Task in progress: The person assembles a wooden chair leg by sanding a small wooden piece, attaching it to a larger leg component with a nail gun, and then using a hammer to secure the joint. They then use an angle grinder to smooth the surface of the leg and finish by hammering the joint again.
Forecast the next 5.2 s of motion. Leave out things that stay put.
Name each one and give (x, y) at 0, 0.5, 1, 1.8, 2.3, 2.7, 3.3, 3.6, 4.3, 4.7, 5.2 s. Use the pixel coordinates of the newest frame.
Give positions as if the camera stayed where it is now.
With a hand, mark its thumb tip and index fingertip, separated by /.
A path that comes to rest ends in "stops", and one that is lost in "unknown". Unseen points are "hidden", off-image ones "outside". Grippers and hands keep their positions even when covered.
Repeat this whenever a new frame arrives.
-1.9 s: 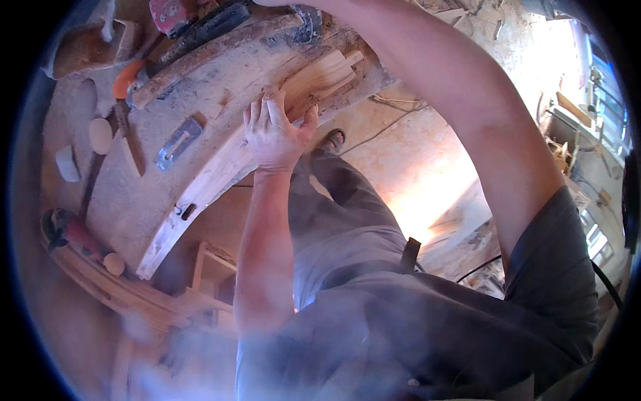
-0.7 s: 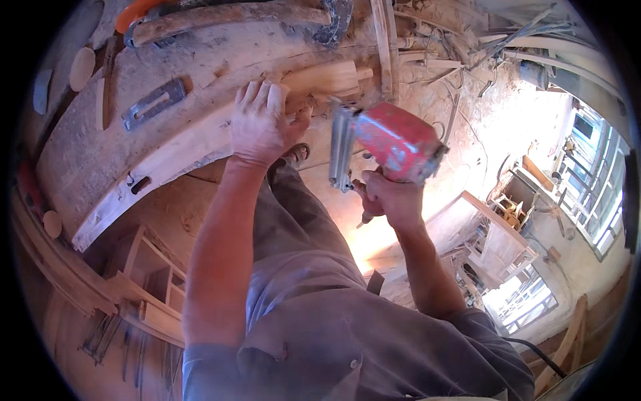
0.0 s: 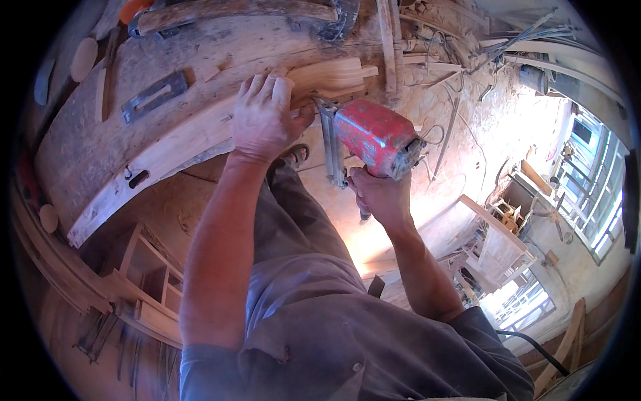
red pneumatic nail gun: (373, 138) (367, 143) (425, 122) outside outside stops
wooden-handled claw hammer: (250, 8) (250, 8) (250, 8) (250, 8) (257, 8) (358, 108) (332, 118) (337, 111) (341, 121) (368, 177) (355, 247)
left hand: (304, 108)/(290, 90) (306, 106)/(293, 89) (304, 108)/(290, 83) (261, 129)/(246, 99) (254, 129)/(242, 97) (254, 118)/(238, 90) (250, 115)/(233, 89) (253, 114)/(235, 89) (252, 115)/(233, 84) (271, 114)/(253, 79) (180, 155)/(167, 124)
right hand: (355, 167)/(360, 178) (356, 170)/(362, 180) (412, 157)/(416, 143) outside (260, 4)/(278, 0) (338, 124)/(378, 72) (331, 138)/(338, 118) (333, 137)/(341, 117) (333, 138)/(340, 121) (363, 174)/(368, 171) (344, 253)/(346, 253)

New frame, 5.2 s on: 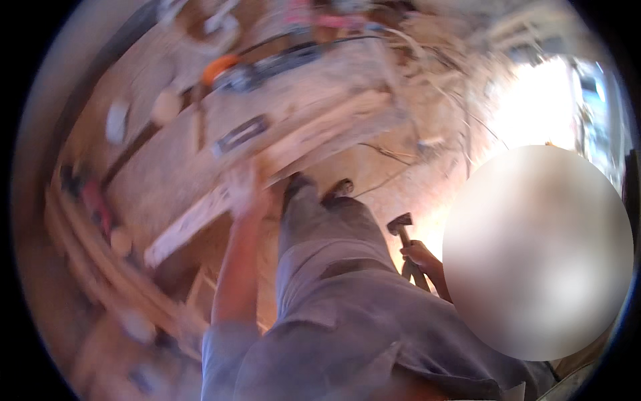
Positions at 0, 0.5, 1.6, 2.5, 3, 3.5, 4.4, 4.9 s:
wooden-handled claw hammer: (407, 244) (390, 269) (362, 265) hidden hidden hidden hidden hidden
dark angle grinder with orange sanding pad: (262, 66) (262, 66) (262, 66) (279, 100) (292, 83) (293, 83) (295, 84) (307, 86)
left hand: (266, 175)/(256, 151) (224, 209)/(209, 189) (218, 146)/(210, 142) (252, 136)/(246, 135) (278, 106)/(250, 92) (274, 108)/(251, 93) (281, 91)/(265, 81) (287, 86)/(269, 83)
right hand: (399, 251)/(401, 252) (383, 281)/(383, 280) (373, 160)/(370, 144) (317, 104)/(296, 86) (323, 98)/(312, 79) (320, 95)/(310, 81) (316, 95)/(312, 73) (321, 94)/(314, 72)

